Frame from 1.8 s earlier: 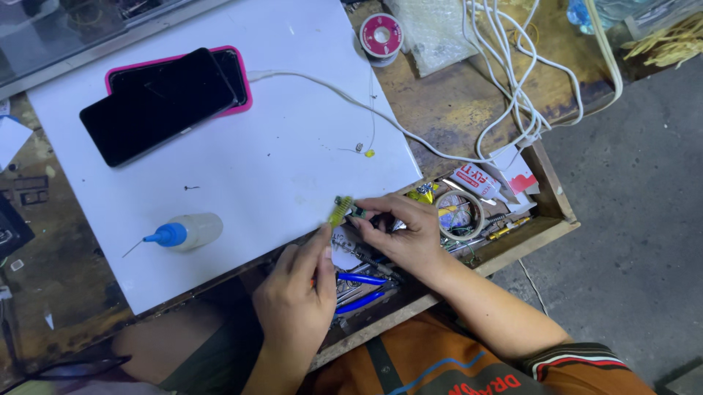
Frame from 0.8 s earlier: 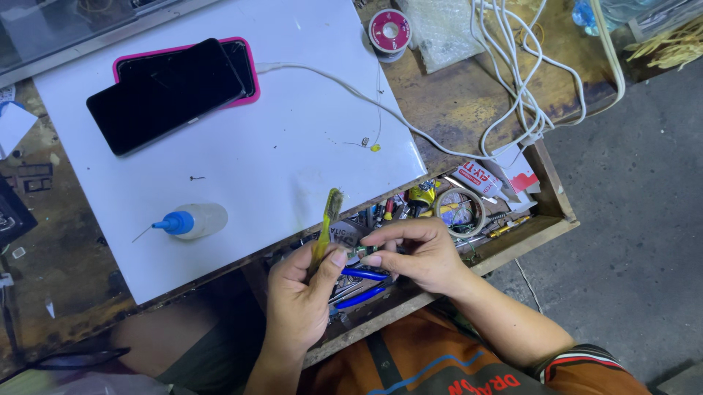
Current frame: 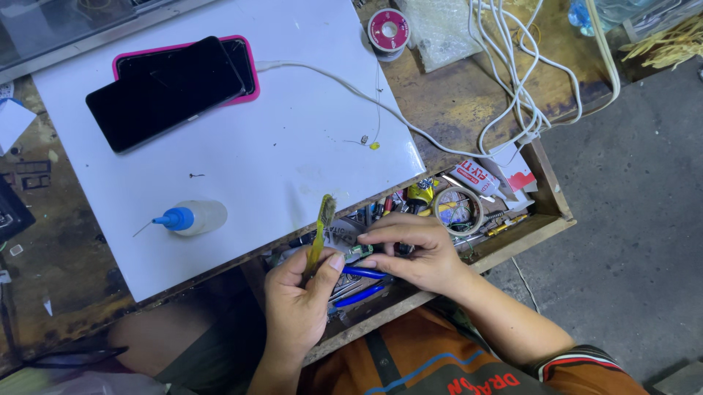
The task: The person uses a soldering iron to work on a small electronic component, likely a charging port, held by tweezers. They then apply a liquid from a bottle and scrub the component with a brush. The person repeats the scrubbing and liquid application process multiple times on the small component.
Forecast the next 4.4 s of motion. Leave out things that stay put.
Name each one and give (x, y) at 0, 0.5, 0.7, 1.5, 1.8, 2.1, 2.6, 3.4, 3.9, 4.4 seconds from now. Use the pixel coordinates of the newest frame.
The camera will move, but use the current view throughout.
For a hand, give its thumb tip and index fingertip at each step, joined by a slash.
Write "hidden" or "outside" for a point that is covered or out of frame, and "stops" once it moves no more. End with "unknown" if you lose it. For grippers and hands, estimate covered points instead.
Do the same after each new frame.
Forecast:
yellow toothbrush: (319, 237) (316, 239) (315, 239) (316, 246) (314, 246) (314, 246) (306, 261) (320, 280) stops
small green circuit board: (360, 251) (358, 253) (357, 250) (359, 252) (358, 251) (359, 252) (367, 221) (370, 201) (363, 204) (355, 203)
left hand: (337, 259)/(342, 259) (335, 260)/(343, 258) (334, 258)/(340, 258) (339, 263)/(342, 264) (336, 261)/(340, 264) (335, 262)/(339, 263) (298, 277)/(307, 266) (277, 281)/(269, 266) (269, 290)/(248, 282) (249, 290)/(233, 292)
right hand: (370, 264)/(365, 239) (368, 263)/(364, 240) (367, 263)/(364, 238) (370, 259)/(371, 252) (364, 268)/(362, 238) (365, 266)/(361, 241) (377, 232)/(379, 211) (372, 210)/(382, 190) (366, 215)/(372, 192) (365, 214)/(368, 193)

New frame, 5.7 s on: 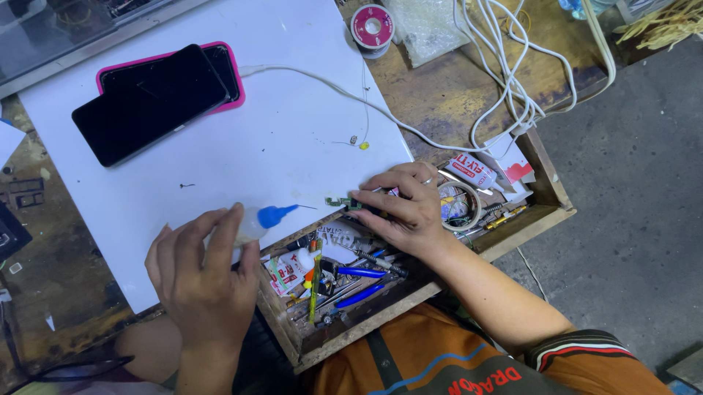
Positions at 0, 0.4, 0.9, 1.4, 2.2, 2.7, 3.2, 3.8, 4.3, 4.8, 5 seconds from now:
squeeze bottle with blue needle cap: (250, 223) (266, 217) (271, 216) (266, 218) (264, 218) (275, 216) (190, 220) (181, 240) stops
left hand: (254, 243)/(237, 209) (264, 237)/(264, 203) (269, 231)/(269, 202) (261, 233)/(265, 203) (258, 236)/(264, 202) (272, 232)/(275, 201) (228, 218)/(180, 210) (301, 287)/(279, 278) (326, 291)/(313, 277) stops

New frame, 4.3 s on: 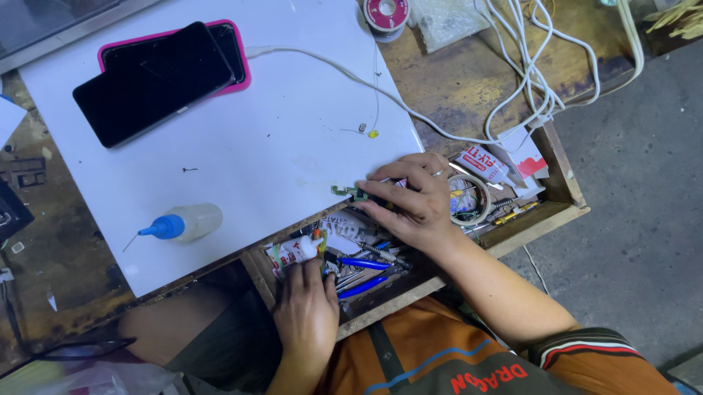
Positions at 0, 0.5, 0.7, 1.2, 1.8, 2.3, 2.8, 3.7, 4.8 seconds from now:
yellow toothbrush: (322, 255) (328, 265) (329, 262) (304, 247) (339, 203) (336, 202) (337, 201) (330, 198) (311, 188)
left hand: (330, 278)/(318, 263) (334, 281)/(320, 266) (332, 279)/(320, 261) (300, 263)/(292, 238) (332, 243)/(335, 207) (317, 238)/(319, 203) (320, 238)/(322, 199) (324, 232)/(325, 204) (307, 225)/(307, 197)

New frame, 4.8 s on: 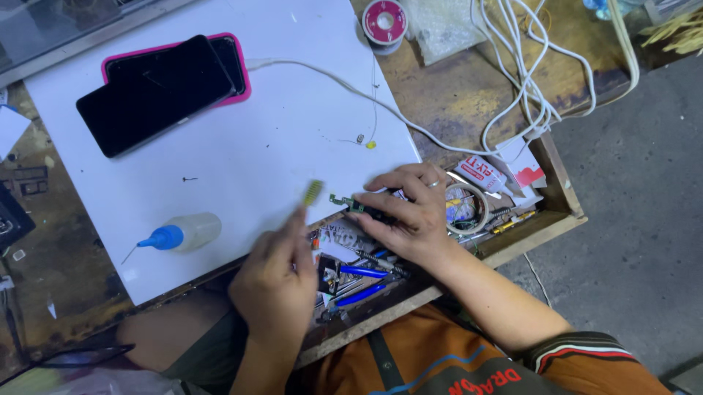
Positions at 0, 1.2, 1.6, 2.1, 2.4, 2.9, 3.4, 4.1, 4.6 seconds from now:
yellow toothbrush: (306, 203) (323, 209) (339, 216) (270, 208) (340, 224) (305, 211) (299, 249) (320, 263) (320, 265)
small green circuit board: (351, 204) (354, 203) (355, 209) (357, 203) (369, 196) (371, 193) (372, 203) (364, 287) (364, 287)
left hand: (303, 238)/(303, 211) (319, 239)/(320, 210) (323, 242)/(327, 211) (274, 239)/(267, 210) (329, 260)/(332, 227) (297, 246)/(296, 212) (296, 265)/(291, 240) (340, 288)/(345, 294) (340, 286)/(345, 295)
right hand: (355, 217)/(359, 198) (357, 215)/(361, 197) (356, 219)/(360, 198) (364, 213)/(371, 196) (373, 206)/(381, 187) (376, 202)/(384, 185) (372, 212)/(381, 193) (372, 297)/(378, 273) (372, 299)/(376, 274)

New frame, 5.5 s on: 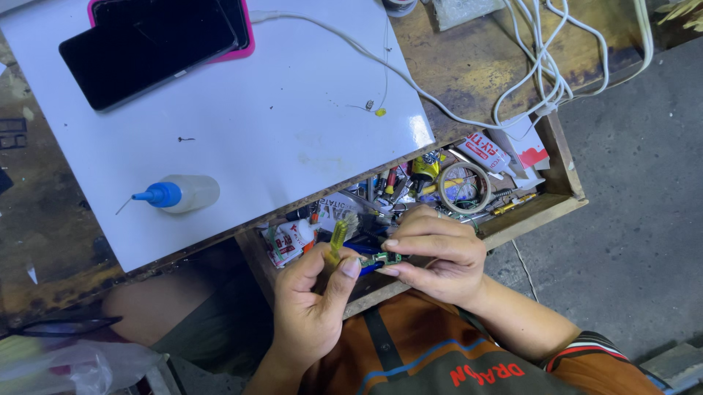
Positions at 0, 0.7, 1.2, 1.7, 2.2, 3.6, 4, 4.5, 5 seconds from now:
yellow toothbrush: (336, 244) (337, 245) (334, 249) (338, 253) (319, 255) (348, 280) (348, 275) (355, 281) (354, 272)
small green circuit board: (379, 259) (379, 258) (371, 259) (372, 259) (372, 250) (384, 274) (381, 273) (382, 275) (382, 267)
left hand: (354, 260)/(358, 268) (352, 262)/(358, 268) (363, 267)/(361, 266) (365, 265)/(364, 265) (352, 262)/(350, 252) (374, 286)/(367, 276) (375, 282)/(368, 270) (377, 280)/(372, 273) (376, 276)/(368, 260)
right hand: (388, 269)/(391, 244) (389, 269)/(391, 242) (383, 269)/(383, 242) (389, 255)/(386, 260) (396, 246)/(394, 256) (399, 279)/(393, 261) (394, 276)/(391, 270) (397, 273)/(394, 275) (397, 258)/(398, 267)

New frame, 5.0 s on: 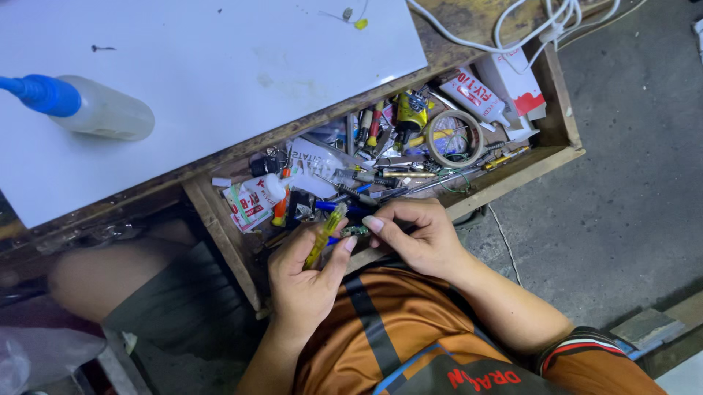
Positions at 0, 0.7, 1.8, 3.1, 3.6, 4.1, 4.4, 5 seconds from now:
yellow toothbrush: (323, 236) (319, 238) (141, 270) (300, 296) (303, 292) (300, 288) (295, 291) (281, 293)
small green circuit board: (356, 232) (354, 231) (350, 235) (367, 259) stops
squeeze bottle with blue needle cap: (91, 108) (91, 108) (91, 108) (286, 262) (292, 262) (289, 262) (284, 263) (273, 264)
left hand: (349, 240)/(340, 222) (346, 239)/(337, 226) (172, 247)/(175, 234) (281, 273)/(294, 250) (283, 274)/(301, 248) (287, 276)/(300, 247) (285, 278)/(294, 250) (282, 285)/(278, 251)
right hand: (373, 222)/(374, 233) (370, 220)/(369, 228) (354, 247)/(358, 225) (381, 269)/(372, 247) stops

